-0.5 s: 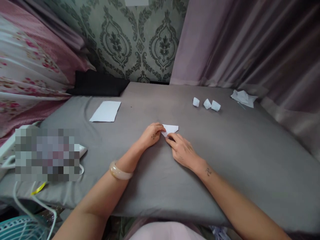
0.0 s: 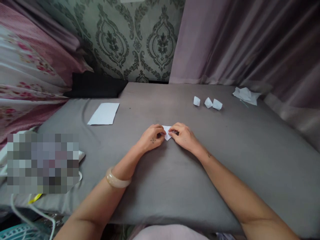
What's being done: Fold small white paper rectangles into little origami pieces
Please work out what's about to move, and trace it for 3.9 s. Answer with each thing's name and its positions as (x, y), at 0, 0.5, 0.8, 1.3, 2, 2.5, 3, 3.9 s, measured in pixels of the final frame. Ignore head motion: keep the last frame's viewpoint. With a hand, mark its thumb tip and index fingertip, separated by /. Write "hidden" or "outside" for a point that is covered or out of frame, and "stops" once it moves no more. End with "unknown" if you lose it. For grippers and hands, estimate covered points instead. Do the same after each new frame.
left hand: (163, 136)/(167, 136) (164, 132)/(164, 126) (164, 132)/(164, 126) (164, 132)/(164, 126) (164, 132)/(165, 126) (165, 129)/(166, 129) stops
right hand: (171, 132)/(169, 133) (171, 132)/(170, 125) (171, 133)/(170, 126) (172, 132)/(170, 125) (172, 132)/(171, 128) (171, 130)/(168, 129) (173, 130)/(172, 131) (173, 131)/(170, 132)

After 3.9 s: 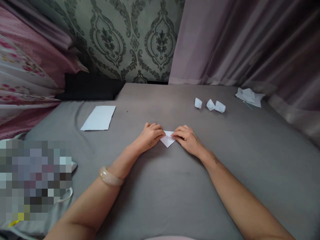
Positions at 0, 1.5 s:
left hand: (165, 135)/(165, 137) (165, 149)/(165, 140)

